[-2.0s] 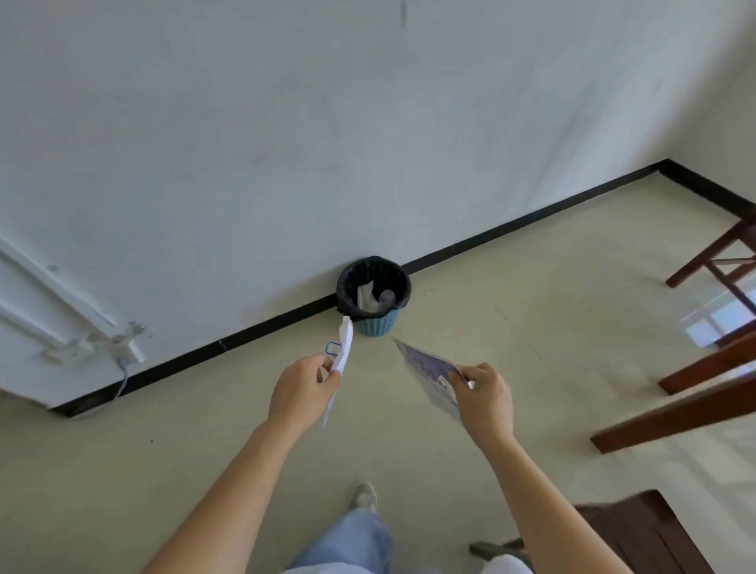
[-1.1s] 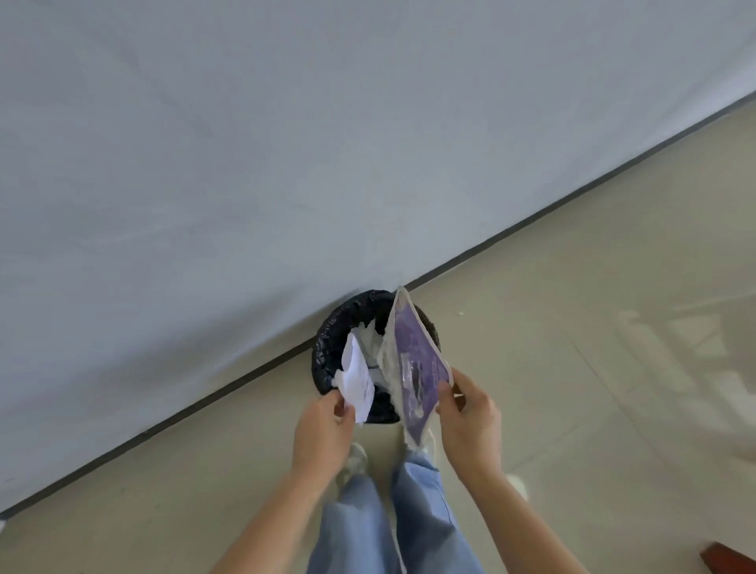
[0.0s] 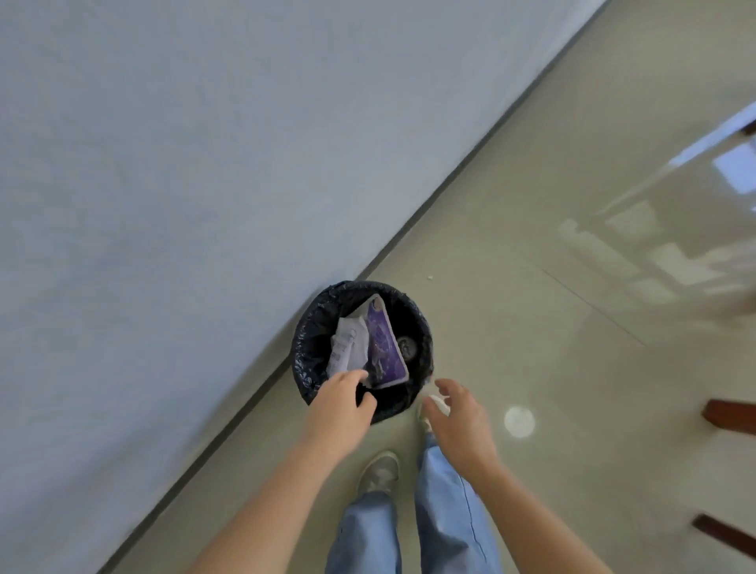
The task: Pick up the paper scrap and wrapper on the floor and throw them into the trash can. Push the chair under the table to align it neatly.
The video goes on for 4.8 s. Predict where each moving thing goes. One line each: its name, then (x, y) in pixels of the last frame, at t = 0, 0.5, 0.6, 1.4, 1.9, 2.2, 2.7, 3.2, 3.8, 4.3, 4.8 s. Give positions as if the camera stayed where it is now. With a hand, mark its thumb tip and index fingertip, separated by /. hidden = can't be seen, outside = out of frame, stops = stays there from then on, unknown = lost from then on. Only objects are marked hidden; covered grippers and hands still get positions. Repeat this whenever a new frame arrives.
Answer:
left hand: (368, 387)/(366, 364) outside outside unknown
right hand: (427, 394)/(434, 377) outside unknown

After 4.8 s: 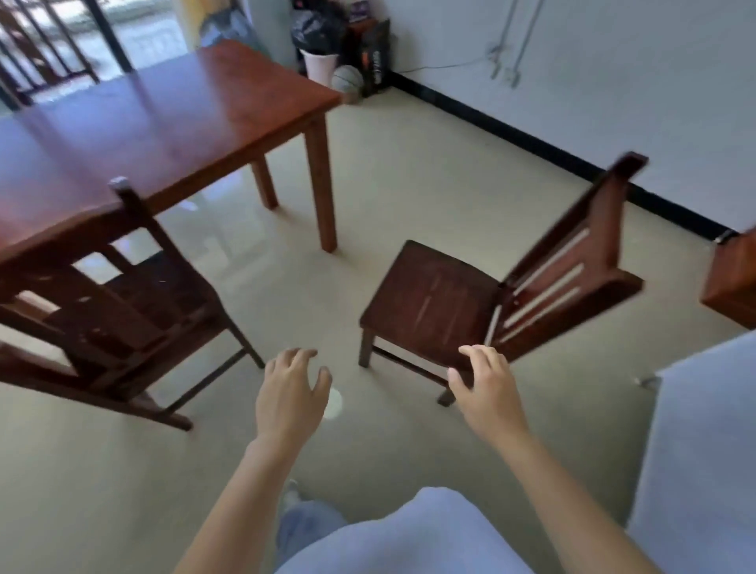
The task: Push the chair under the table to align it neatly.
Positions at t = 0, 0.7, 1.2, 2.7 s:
dark wooden chair: (496, 305) (496, 305) (496, 305) (432, 297)
left hand: (323, 363)/(314, 347) (557, 289)/(541, 279) (581, 220)/(566, 218) (555, 261)/(547, 258)
right hand: (453, 370)/(460, 353) (673, 312)/(675, 301) (645, 197)/(639, 185) (569, 179)/(561, 169)

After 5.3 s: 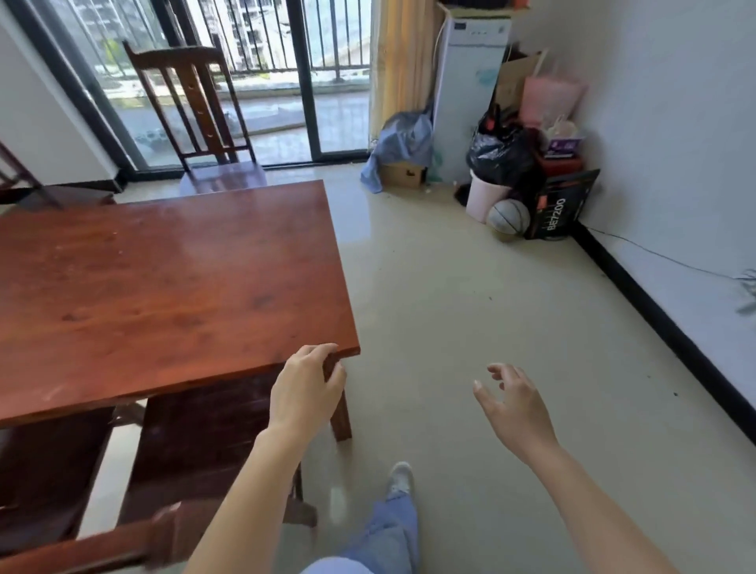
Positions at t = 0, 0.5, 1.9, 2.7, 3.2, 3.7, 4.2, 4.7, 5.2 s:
reddish wooden chair: (207, 130) (207, 130) (207, 130) (207, 130) (207, 130) (207, 129) (203, 124) (209, 134) (209, 158)
left hand: (339, 357)/(336, 339) (375, 226)/(369, 220) (284, 100)/(274, 101) (220, 54)/(206, 57) (182, 51)/(174, 58) (183, 31)/(186, 55) (196, 44)/(199, 45) (202, 50)/(206, 55) (200, 69)/(205, 74)
right hand: (476, 383)/(487, 371) (481, 240)/(487, 238) (326, 89)/(328, 90) (228, 35)/(224, 37) (170, 38)/(161, 40) (164, 56)/(152, 57) (163, 54)/(142, 57) (167, 57)/(144, 59) (160, 78)/(135, 80)

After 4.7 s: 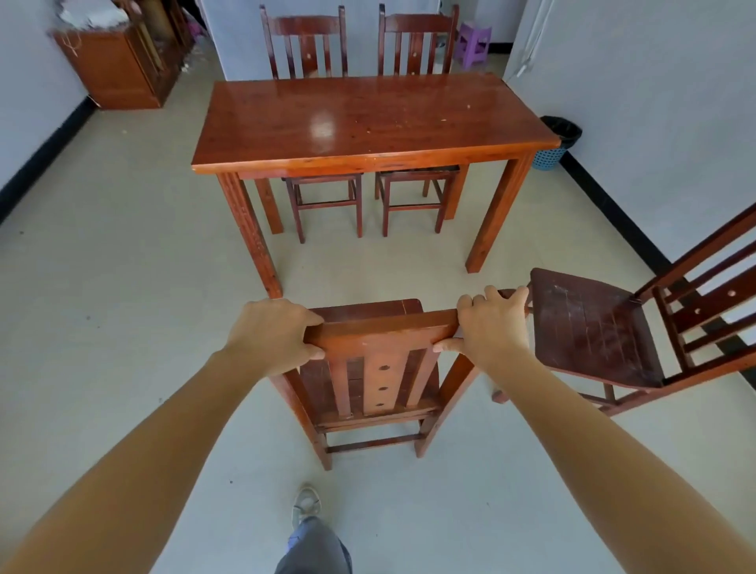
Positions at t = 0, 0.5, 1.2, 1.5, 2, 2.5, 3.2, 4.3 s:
reddish wooden chair: (376, 373) (358, 309) (341, 248) (338, 235) (333, 234) (311, 229) stops
left hand: (331, 344)/(319, 332) (315, 248)/(306, 240) (293, 161)/(288, 158) (294, 147)/(289, 145) (288, 144)/(285, 143) (381, 171)/(380, 173) (641, 304)/(636, 291) outside
right hand: (433, 344)/(473, 313) (398, 249)/(428, 226) (359, 170)/(385, 155) (359, 153)/(382, 139) (356, 148)/(373, 134) (441, 194)/(451, 183) outside outside

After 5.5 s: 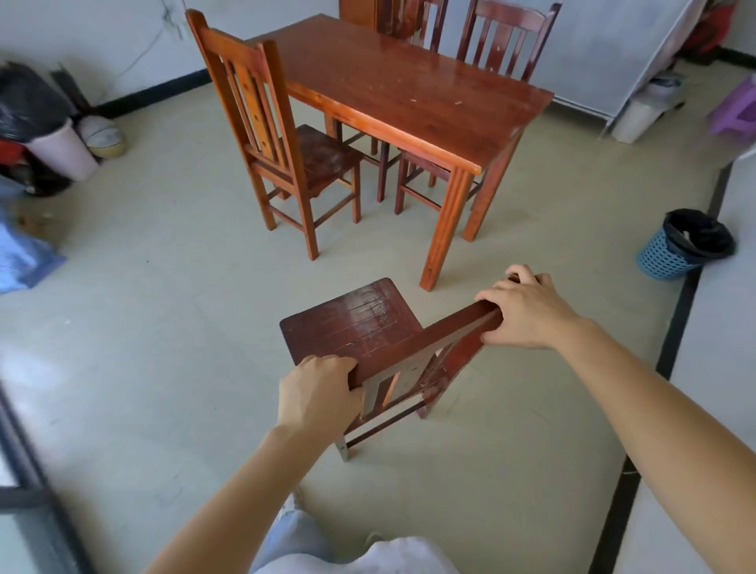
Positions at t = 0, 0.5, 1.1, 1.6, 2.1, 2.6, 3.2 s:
dark wooden chair: (384, 355) (358, 337) (357, 279) (348, 241) (371, 215) (369, 208) (371, 205)
left hand: (356, 378)/(348, 382) (295, 305)/(287, 298) (285, 199)/(285, 194) (271, 132)/(272, 123) (307, 101)/(310, 93) (301, 98)/(305, 87) (313, 83)/(319, 77)
right hand: (478, 332)/(477, 310) (425, 297)/(447, 270) (398, 232)/(419, 206) (347, 177)/(372, 161) (379, 139)/(400, 124) (364, 111)/(380, 106) (370, 111)/(384, 105)

